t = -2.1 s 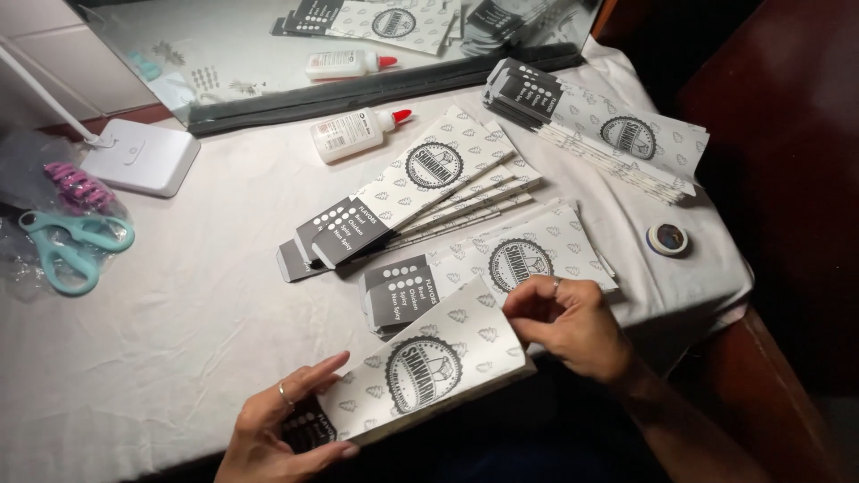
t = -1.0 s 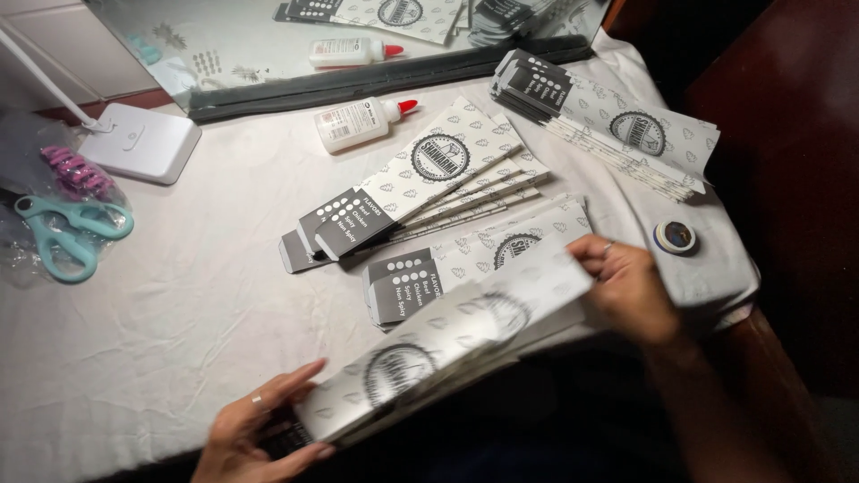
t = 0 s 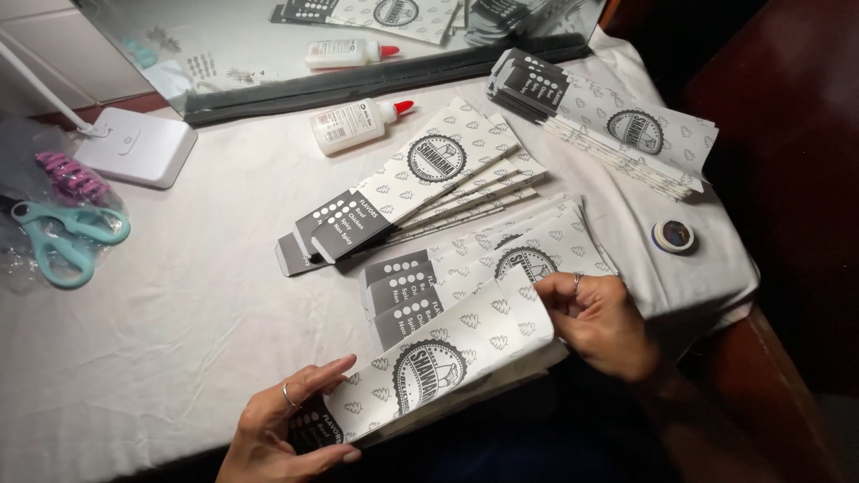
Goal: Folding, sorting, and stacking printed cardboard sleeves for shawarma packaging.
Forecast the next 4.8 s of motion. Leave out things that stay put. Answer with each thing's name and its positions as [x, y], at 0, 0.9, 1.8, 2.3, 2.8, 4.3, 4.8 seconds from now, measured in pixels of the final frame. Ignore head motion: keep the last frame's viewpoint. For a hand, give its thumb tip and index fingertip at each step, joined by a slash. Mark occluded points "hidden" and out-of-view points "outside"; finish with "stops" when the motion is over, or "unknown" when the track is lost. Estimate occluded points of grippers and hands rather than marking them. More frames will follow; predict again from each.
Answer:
bundle of printed shawarma sleeves: [416, 376] [244, 328] stops
stack of printed shawarma sleeves: [483, 268] [483, 268] [483, 268] [483, 268] [483, 268] [503, 265] [502, 261]
printed shawarma sleeve: hidden [516, 257] [536, 260] [508, 236] [517, 283] hidden hidden
printed shawarma sleeve: hidden hidden hidden [535, 325] hidden [505, 261] hidden
left hand: [362, 453]/[348, 358] [277, 386]/[203, 299] [475, 286]/[466, 282] [449, 243]/[442, 245] [474, 292]/[464, 298] [465, 330]/[450, 239] [448, 310]/[451, 262]
right hand: [526, 314]/[514, 292] [634, 249]/[634, 221] [663, 239]/[661, 245] [592, 380]/[561, 350] unknown

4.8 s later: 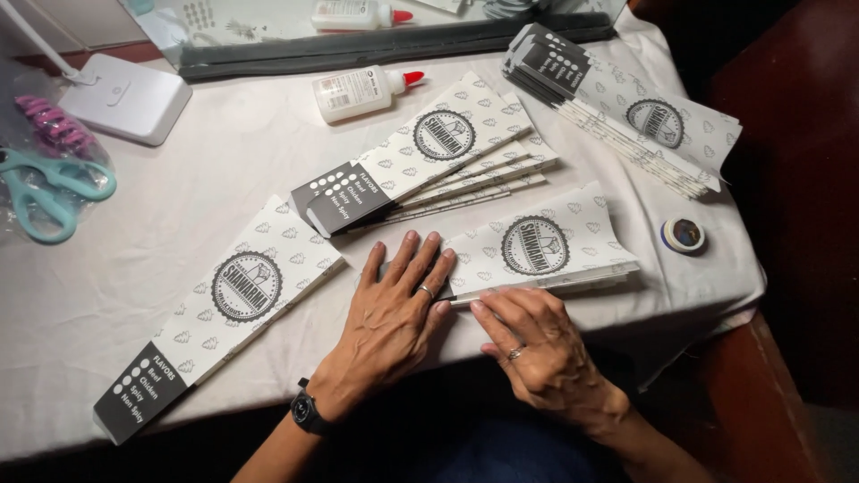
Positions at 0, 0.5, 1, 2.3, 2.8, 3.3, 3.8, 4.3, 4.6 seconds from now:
bundle of printed shawarma sleeves: [231, 306] [231, 306] [231, 306] [231, 306] [231, 306] [231, 306] [208, 330] [453, 280] [485, 272]
stack of printed shawarma sleeves: [507, 258] [535, 243] [540, 242] [490, 263] [455, 270] [461, 263] stops
left hand: [445, 303]/[452, 253] [444, 304]/[455, 253] [444, 307]/[456, 254] [429, 317]/[446, 226] [475, 299]/[464, 236] [301, 328]/[235, 245] [205, 367]/[135, 298] [433, 321]/[412, 314] [464, 317]/[440, 305]
right hand: [483, 342]/[476, 306] [488, 332]/[495, 287] [513, 326]/[525, 281] [566, 299]/[518, 206] [502, 279]/[489, 221] [559, 269]/[565, 188] [589, 241]/[572, 209] [570, 292]/[581, 179] [560, 275]/[613, 192]

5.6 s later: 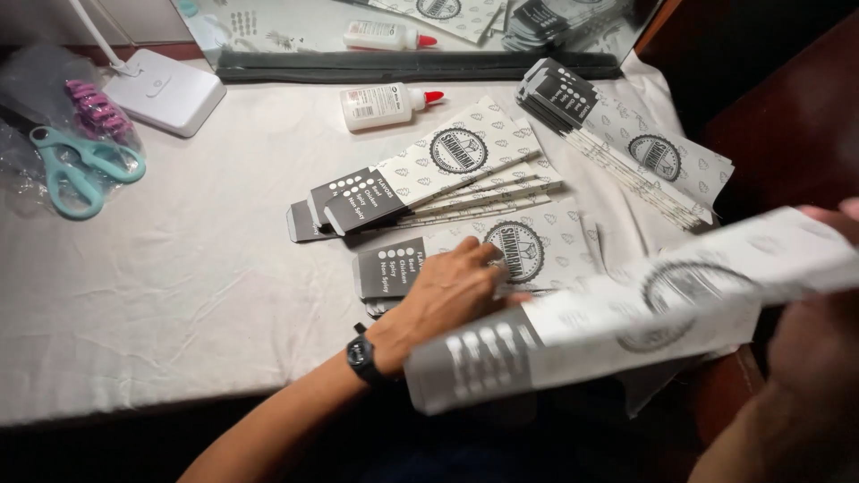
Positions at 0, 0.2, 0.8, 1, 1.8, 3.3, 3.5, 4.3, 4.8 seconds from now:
bundle of printed shawarma sleeves: [436, 162] [436, 162] [436, 162] [436, 162] [436, 162] [441, 162] [446, 163] [490, 267] [462, 303]
stack of printed shawarma sleeves: [490, 259] [490, 259] [490, 259] [490, 259] [516, 271] [508, 269] stops
printed shawarma sleeve: hidden [567, 283] [539, 280] [526, 252] [511, 275] hidden hidden hidden hidden
left hand: [529, 300]/[486, 288] [408, 225]/[408, 225] [455, 315]/[450, 274] [401, 261]/[420, 269] [449, 329]/[477, 237] [438, 228]/[412, 136] [429, 222]/[412, 142] [419, 312]/[431, 209] [406, 358]/[414, 252]

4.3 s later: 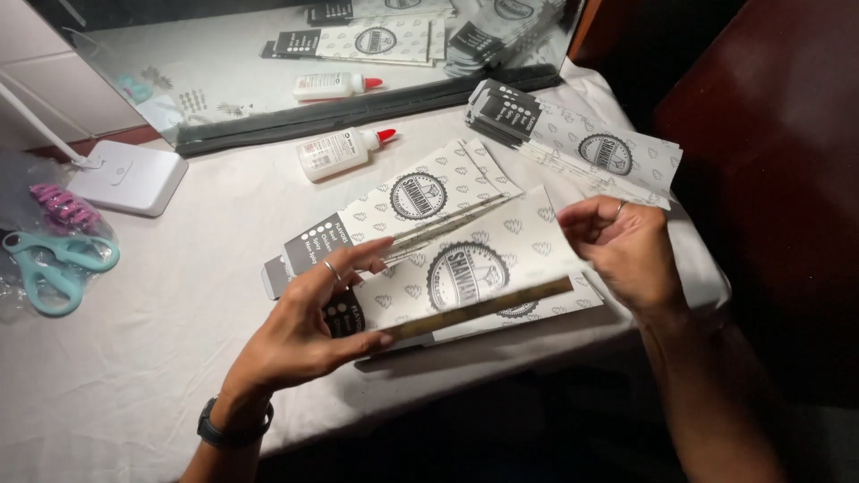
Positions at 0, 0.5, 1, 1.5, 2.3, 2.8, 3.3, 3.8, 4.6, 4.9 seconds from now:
bundle of printed shawarma sleeves: [450, 284] [439, 322] [405, 346] [184, 410] [379, 386] [319, 403] [405, 392] [401, 396] [225, 411] [299, 402]
printed shawarma sleeve: hidden [561, 272] [531, 281] [495, 282] [474, 276] hidden hidden hidden hidden hidden
printed shawarma sleeve: hidden hidden hidden hidden [492, 324] [476, 273] [476, 273] [476, 273] hidden hidden
printed shawarma sleeve: hidden hidden hidden hidden hidden hidden hidden [525, 329] [492, 278] [488, 277]
left hand: [393, 339]/[388, 239] [389, 385]/[381, 282] [356, 410]/[344, 311] outside/[100, 436] [319, 461]/[303, 363] outside/[234, 399] [359, 464]/[344, 363] [357, 468]/[343, 367] outside/[147, 435] outside/[219, 405]
right hand: [552, 241]/[556, 218] [555, 272]/[552, 239] [534, 271]/[532, 259] [601, 240]/[594, 237] [550, 293]/[551, 273] [567, 254]/[558, 242] [510, 331]/[504, 306] [509, 325]/[505, 314] [590, 258]/[590, 250] [607, 237]/[598, 229]

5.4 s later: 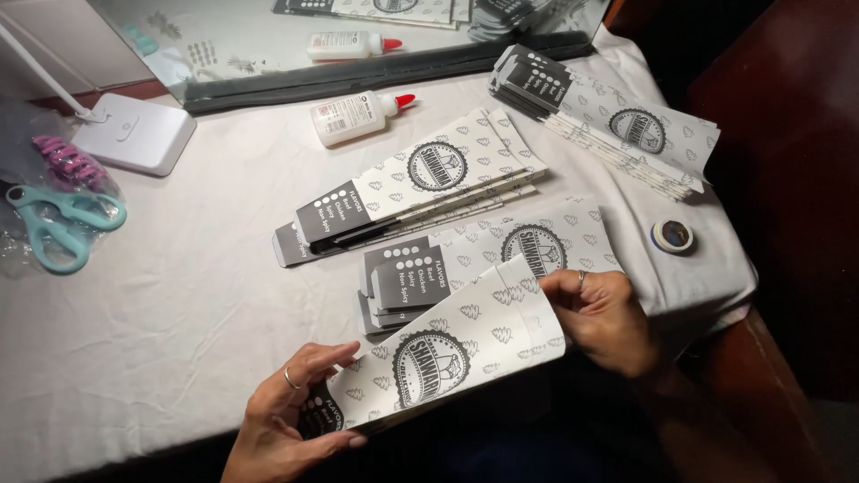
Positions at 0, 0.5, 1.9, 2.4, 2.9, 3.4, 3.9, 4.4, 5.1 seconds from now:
bundle of printed shawarma sleeves: [416, 373] [411, 380] [210, 356] stops
printed shawarma sleeve: hidden [537, 305] [512, 246] [495, 221] [500, 253] hidden hidden hidden hidden
printed shawarma sleeve: hidden hidden hidden [517, 303] [502, 284] [490, 269] hidden hidden hidden
left hand: [366, 439]/[355, 348] [357, 443]/[347, 354] [459, 267]/[443, 268] [444, 231]/[432, 231] [455, 248]/[452, 253] [439, 343]/[394, 353] [441, 327]/[448, 237] [478, 304]/[450, 235] [350, 311]/[309, 255]
right hand: [531, 307]/[519, 294] [530, 315]/[523, 280] [648, 223]/[651, 216] [575, 348]/[545, 328] unknown

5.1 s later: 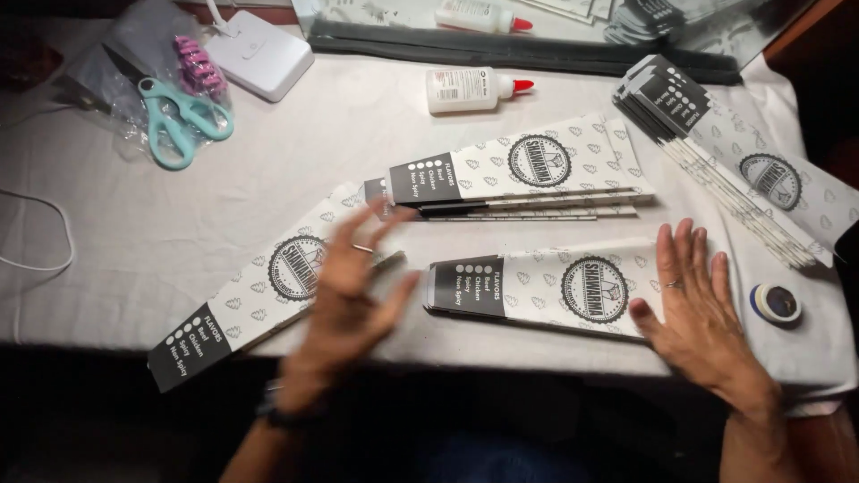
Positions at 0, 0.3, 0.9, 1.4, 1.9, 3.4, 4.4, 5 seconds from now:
bundle of printed shawarma sleeves: [282, 282] [288, 291] [437, 334] [391, 324] [404, 326] [339, 314] [265, 292] [265, 292]
printed shawarma sleeve: hidden hidden hidden [572, 299] [588, 289] hidden hidden hidden
printed shawarma sleeve: hidden hidden hidden hidden hidden [583, 306] [603, 279] [621, 262]
left hand: [423, 280]/[403, 215] [315, 322]/[263, 228] [409, 373]/[417, 288] [371, 367]/[381, 278] [371, 379]/[378, 282] [325, 367]/[315, 267] [557, 270]/[539, 281] [580, 250]/[560, 244]
right hand: [633, 306]/[670, 224] [682, 304]/[679, 226] [535, 338]/[546, 281] [681, 295]/[687, 269] [729, 286]/[723, 276] [705, 311]/[708, 287] [732, 285]/[741, 280] [709, 335]/[679, 307]

